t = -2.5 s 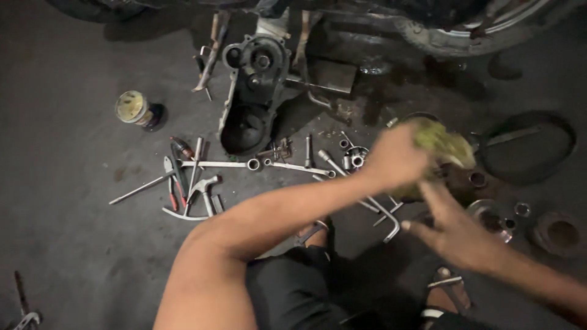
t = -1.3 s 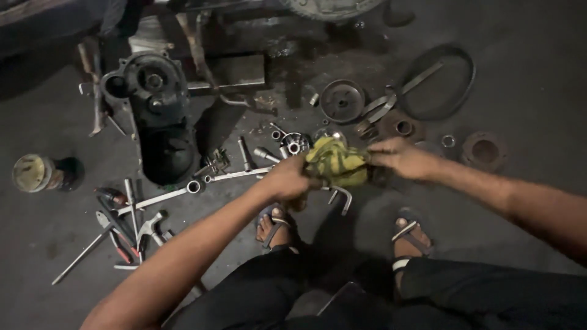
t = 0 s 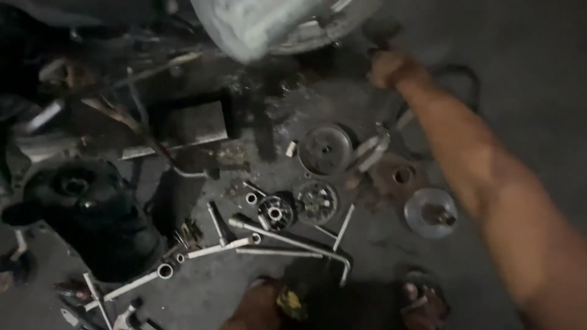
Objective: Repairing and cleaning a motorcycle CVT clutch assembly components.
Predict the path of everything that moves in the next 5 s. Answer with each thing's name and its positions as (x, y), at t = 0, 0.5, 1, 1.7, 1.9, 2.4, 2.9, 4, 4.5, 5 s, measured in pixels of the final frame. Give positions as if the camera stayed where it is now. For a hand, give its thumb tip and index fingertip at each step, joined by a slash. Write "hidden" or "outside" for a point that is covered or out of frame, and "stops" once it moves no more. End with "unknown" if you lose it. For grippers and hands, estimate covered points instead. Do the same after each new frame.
yellow-green cleaning rag: (292, 304) (299, 321) outside (365, 272) outside outside outside (378, 315) (317, 254) (246, 196)
left hand: (291, 313)/(292, 287) outside/(290, 297) outside outside/(331, 266) outside/(375, 305) outside outside outside (301, 258)/(303, 245) (250, 190)/(237, 171)
right hand: (373, 76)/(378, 67) (358, 81)/(370, 72) (271, 303)/(252, 280) (400, 275)/(385, 242) outside/(377, 323) outside outside (413, 302)/(410, 292) (400, 238)/(374, 222) (389, 133)/(385, 96)

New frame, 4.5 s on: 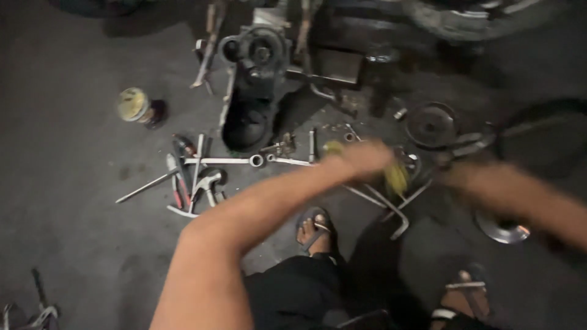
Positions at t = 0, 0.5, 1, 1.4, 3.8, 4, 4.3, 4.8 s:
yellow-green cleaning rag: (393, 174) (362, 103) (328, 99) (296, 93) (302, 88) (305, 89) (299, 90) (261, 71)
left hand: (378, 171)/(383, 165) (371, 98)/(366, 83) (344, 92)/(337, 77) (311, 84)/(299, 74) (307, 69)/(295, 65) (306, 68)/(301, 61) (305, 66)/(294, 62) (259, 40)/(259, 30)
right hand: (466, 198)/(446, 181) (500, 106)/(508, 79) (575, 118)/outside outside outside outside unknown

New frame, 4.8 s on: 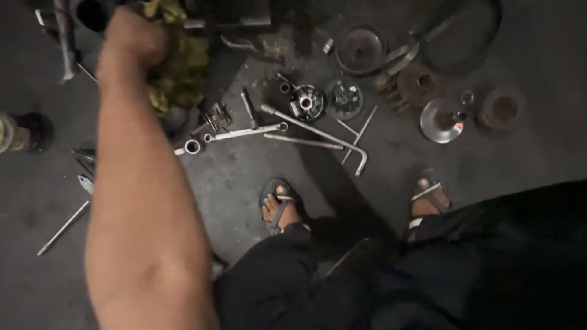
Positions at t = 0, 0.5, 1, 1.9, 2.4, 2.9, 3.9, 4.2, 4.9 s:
yellow-green cleaning rag: (178, 62) (169, 76) (188, 87) (345, 160) stops
round metal variator pulley: (307, 102) (307, 102) (307, 102) (307, 102) (321, 109) (343, 101) (328, 104) (332, 102) (330, 92)
left hand: (159, 25)/(153, 11) (167, 38)/(147, 19) (201, 58)/(174, 40) (290, 185)/(291, 161) (321, 125)/(309, 107) (318, 136)/(313, 120) (316, 112)/(308, 96) (320, 113)/(307, 91) (316, 107)/(297, 87)
right hand: (378, 34)/(379, 23) (411, 95)/(413, 86) (407, 85)/(411, 77) (328, 99)/(326, 90) (326, 108)/(327, 89) (355, 97)/(360, 82) (340, 100)/(348, 83) (346, 97)/(351, 80) (344, 94)/(353, 76)

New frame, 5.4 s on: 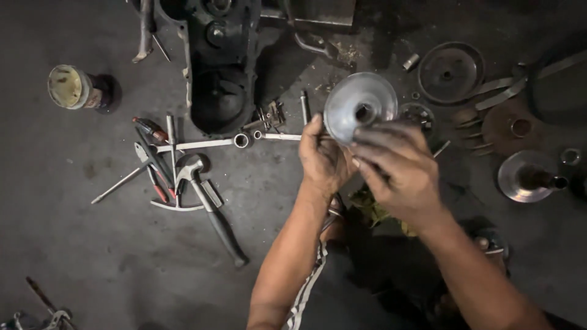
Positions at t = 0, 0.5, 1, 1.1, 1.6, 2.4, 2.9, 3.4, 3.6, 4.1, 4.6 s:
round metal variator pulley: (361, 109) (360, 112) (358, 112) (361, 115) (361, 116) (357, 115) (363, 114) (363, 116) (363, 118) stops
right hand: (357, 159)/(357, 145) (369, 145)/(375, 120) (353, 164)/(356, 123) (347, 172)/(356, 120) (407, 155)/(365, 121) (386, 170)/(369, 134) (365, 173)/(365, 114) (379, 168)/(353, 136) (375, 169)/(353, 137) (369, 165)/(369, 121) (357, 175)/(368, 112)

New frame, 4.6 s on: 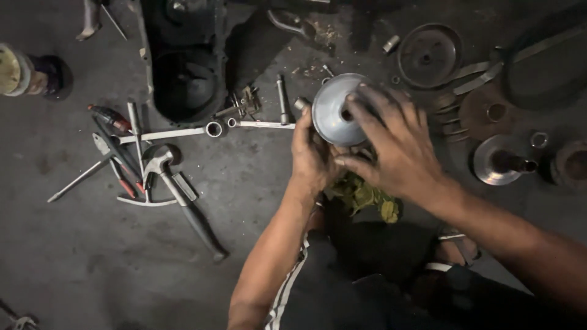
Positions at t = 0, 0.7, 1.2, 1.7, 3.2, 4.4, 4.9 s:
round metal variator pulley: (348, 110) (355, 118) (353, 118) (356, 118) (363, 112) (375, 115) (374, 113)
left hand: (305, 111)/(340, 103) (315, 113)/(345, 110) (312, 109)/(345, 106) (313, 109)/(349, 104) (379, 154)/(320, 89) (333, 121)/(350, 116) (336, 123)/(341, 98)
right hand: (341, 164)/(354, 98) (353, 149)/(344, 124) (352, 137)/(351, 117) (359, 139)/(361, 111) (409, 111)/(392, 92) (411, 83)/(395, 79) (405, 83)/(396, 76)

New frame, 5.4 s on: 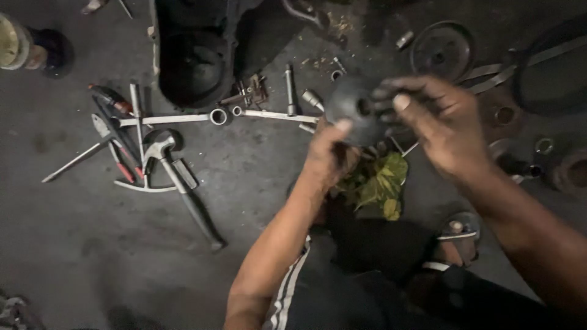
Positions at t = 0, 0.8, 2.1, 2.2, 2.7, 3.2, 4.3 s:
round metal variator pulley: (360, 109) (354, 122) (356, 119) (356, 117) (360, 121) (359, 120) (342, 113)
left hand: (342, 122)/(355, 90) (303, 103)/(361, 97) (307, 95)/(364, 95) (308, 92)/(365, 93) (318, 100)/(363, 100) (329, 103)/(361, 104) (304, 100)/(338, 96)
right hand: (400, 100)/(390, 87) (355, 165)/(357, 109) (362, 154)/(331, 135) (367, 159)/(329, 142) (350, 157)/(339, 117) (348, 161)/(360, 96) (347, 163)/(347, 141)

